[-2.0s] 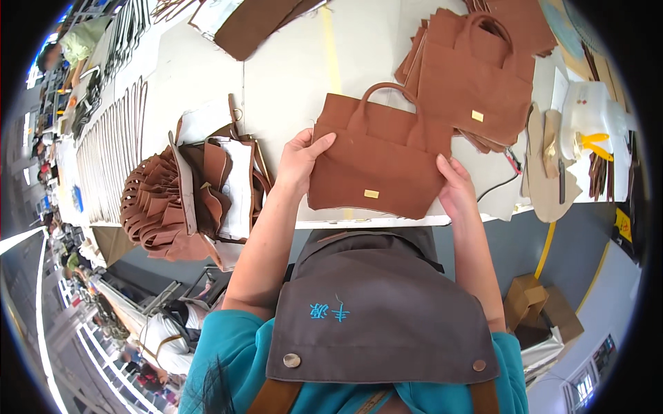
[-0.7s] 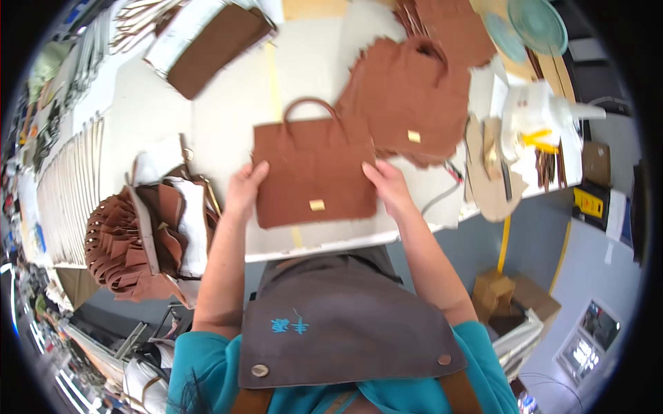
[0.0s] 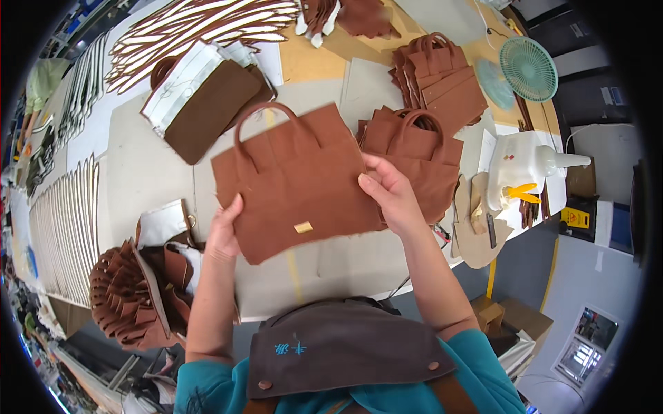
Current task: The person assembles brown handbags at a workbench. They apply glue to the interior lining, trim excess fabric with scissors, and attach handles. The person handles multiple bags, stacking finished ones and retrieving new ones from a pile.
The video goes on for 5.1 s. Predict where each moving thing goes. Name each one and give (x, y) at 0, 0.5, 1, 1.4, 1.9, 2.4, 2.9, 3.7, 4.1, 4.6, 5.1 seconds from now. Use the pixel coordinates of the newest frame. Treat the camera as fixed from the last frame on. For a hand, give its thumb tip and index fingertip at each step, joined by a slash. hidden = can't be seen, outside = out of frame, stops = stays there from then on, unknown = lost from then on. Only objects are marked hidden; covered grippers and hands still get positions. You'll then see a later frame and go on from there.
brown handbag panel with handle: (296, 186) (297, 84) (308, 85) stops
brown handbag panel with handle: (423, 169) (423, 169) (423, 169) (423, 169) (416, 179) (426, 167) (464, 208) (310, 262) (316, 271) (317, 295) (312, 280)
left hand: (239, 196)/(250, 183) (258, 81)/(266, 79) (265, 75)/(257, 67) (358, 155)/(353, 154) (380, 167)/(372, 169) (374, 208)/(381, 187) (377, 195)/(389, 176) (259, 215)/(253, 196) (323, 272)/(314, 258) (301, 277)/(298, 274) (326, 272)/(323, 272)
right hand: (362, 175)/(353, 158) (376, 193)/(369, 185) (383, 219)/(379, 216) (439, 211)/(437, 218) (422, 177)/(428, 171) (375, 180)/(398, 175) (474, 219)/(481, 183) (343, 253)/(339, 246) (331, 263)/(329, 262) (322, 276)/(325, 279) (334, 265)/(340, 247)

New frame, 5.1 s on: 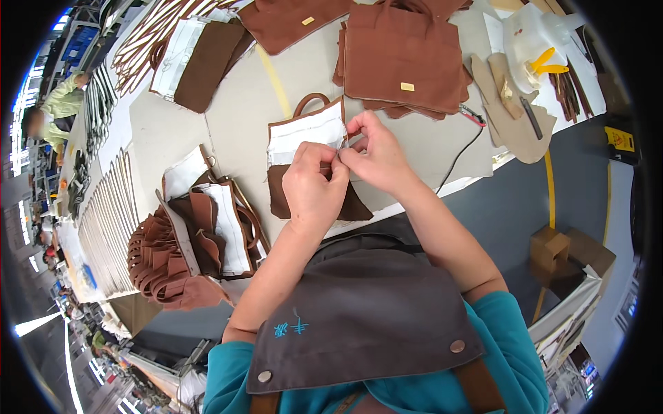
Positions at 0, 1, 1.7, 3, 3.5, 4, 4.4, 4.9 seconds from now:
brown handbag panel with handle: (311, 157) (315, 160) (316, 160) (324, 141) (326, 137) (328, 138) (332, 138) (325, 143)
left hand: (336, 159)/(332, 158) (348, 163)/(347, 160) (346, 163)/(343, 159) (349, 128)/(349, 123) (349, 123)/(348, 119) (353, 127)/(352, 123) (351, 129)/(349, 125) (362, 135)/(359, 134)
right hand: (345, 151)/(349, 133) (363, 153)/(362, 148) (356, 147)/(355, 145) (367, 130)/(367, 126) (368, 124)/(369, 121) (364, 126)/(366, 122) (365, 126)/(366, 123) (372, 134)/(374, 131)

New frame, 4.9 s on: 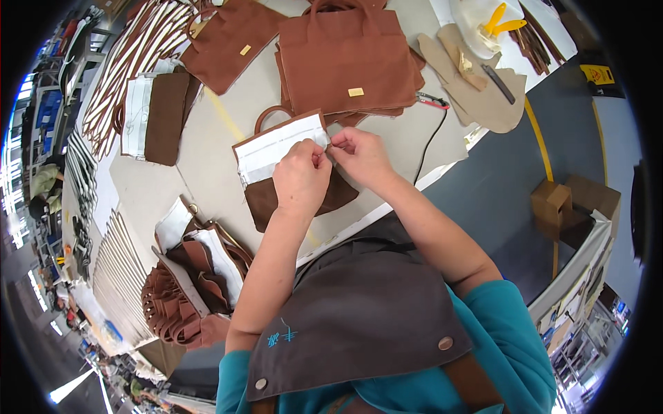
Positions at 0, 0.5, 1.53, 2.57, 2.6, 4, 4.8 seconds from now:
brown handbag panel with handle: (289, 171) (290, 172) (297, 167) hidden hidden (304, 169) (302, 170)
red-handled thread snips on a cord: (432, 100) (432, 100) (384, 151) (360, 153) (359, 153) (361, 156) (362, 136)
left hand: (320, 156)/(317, 156) (325, 157)/(321, 158) (324, 145)/(322, 139) unknown
right hand: (331, 151)/(333, 146) (335, 151)/(334, 147) (387, 151)/(389, 149) (372, 144)/(366, 157) (371, 145)/(366, 157) (368, 147)/(365, 157) (346, 148)/(353, 151)

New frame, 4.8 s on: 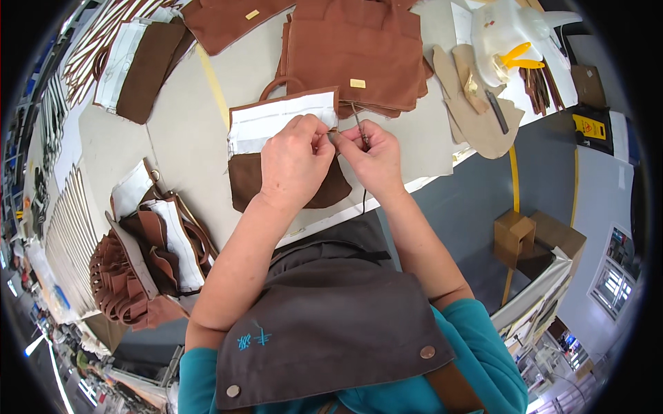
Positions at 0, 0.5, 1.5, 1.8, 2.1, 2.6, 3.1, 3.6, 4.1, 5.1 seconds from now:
brown handbag panel with handle: (285, 151) (283, 151) (272, 153) (270, 157) (270, 163) (277, 166) (288, 165) (234, 189) (257, 197) (216, 194)
red-handled thread snips on a cord: (360, 129) (357, 125) (330, 116) (343, 122) (344, 141) (358, 149) (362, 143) (367, 120) (304, 139) (246, 126)
left hand: (323, 139)/(320, 136) (317, 144)/(313, 144) (290, 151)/(287, 139) (300, 155)/(299, 144) (314, 166)/(313, 156) (330, 174)/(327, 166) (225, 153)/(225, 152) (197, 195)/(191, 193) (265, 159)/(263, 157) (212, 170)/(212, 153)
right hand: (338, 138)/(343, 142) (331, 141)/(340, 133) (315, 139)/(317, 130) (323, 145)/(325, 136) (328, 160)/(331, 145) (337, 162)/(341, 154) (344, 152)/(347, 153) (340, 132)/(343, 127) (273, 171)/(287, 159) (228, 164)/(227, 144)

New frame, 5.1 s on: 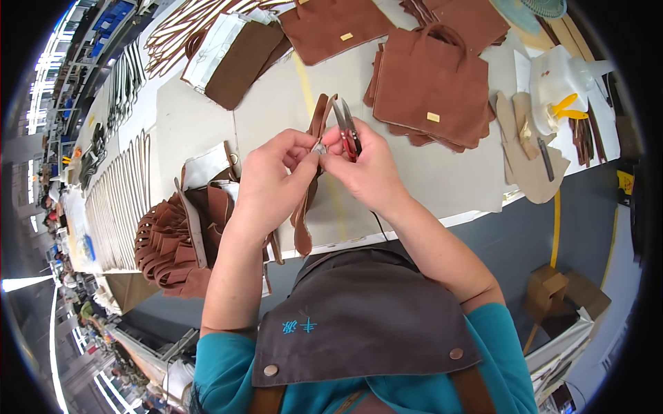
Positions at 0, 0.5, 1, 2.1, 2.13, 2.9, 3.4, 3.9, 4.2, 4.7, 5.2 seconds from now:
brown handbag panel with handle: (309, 181) (330, 180) (339, 184) (336, 171) (337, 171) (347, 175) (357, 167) (360, 164) (363, 161) (364, 163) (365, 167)
red-handled thread snips on a cord: (347, 131) (373, 122) (385, 118) (388, 116) (393, 119) (381, 148) (380, 143) stops
left hand: (311, 160)/(312, 147) (337, 150)/(339, 138) (338, 151)/(338, 137) (347, 134)/(351, 128) (348, 135)/(353, 128) (360, 138)/(362, 128) (365, 139)/(367, 132) (359, 138)/(367, 126) stops
right hand: (325, 159)/(328, 143) (354, 146)/(364, 134) (359, 142)/(362, 134) (375, 129)/(374, 123) (380, 127)/(376, 126) (390, 140)/(367, 159) (383, 148)/(375, 159) (384, 149)/(386, 153) (384, 150)/(389, 158) (381, 154)/(386, 161) (384, 149)/(391, 158)

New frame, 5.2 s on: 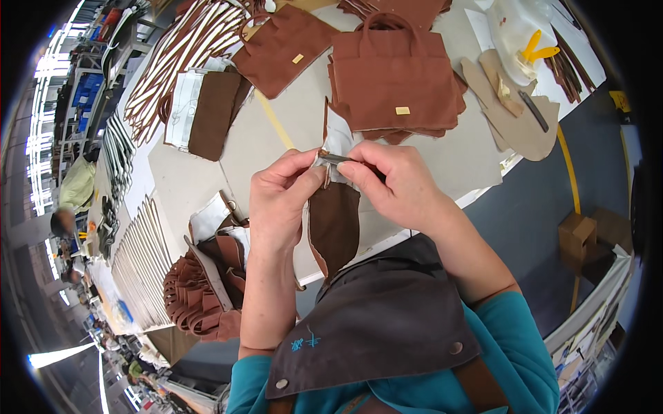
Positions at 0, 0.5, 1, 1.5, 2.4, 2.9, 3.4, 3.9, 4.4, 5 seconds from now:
brown handbag panel with handle: (335, 190) (340, 191) (340, 191) (340, 191) (327, 189) (330, 199) (324, 204) (319, 199) (325, 203) (324, 202)
red-handled thread snips on a cord: (345, 161) (351, 165) (350, 164) (344, 161) (372, 131) (338, 149) (332, 149) (336, 177) stops
left hand: (321, 170)/(326, 151) (327, 174)/(334, 155) (327, 174)/(331, 154) (330, 176)/(337, 159) (305, 167)/(309, 157) (319, 172)/(317, 161) (316, 173)/(316, 166) (305, 172)/(305, 161) (314, 174)/(315, 164) (309, 177)/(308, 164)
right hand: (345, 169)/(358, 174) (346, 173)/(359, 176) (346, 172)/(357, 179) (352, 164)/(353, 188) (358, 141)/(351, 145) (328, 159)/(323, 145) (330, 161)/(327, 148) (344, 165)/(330, 195) stops

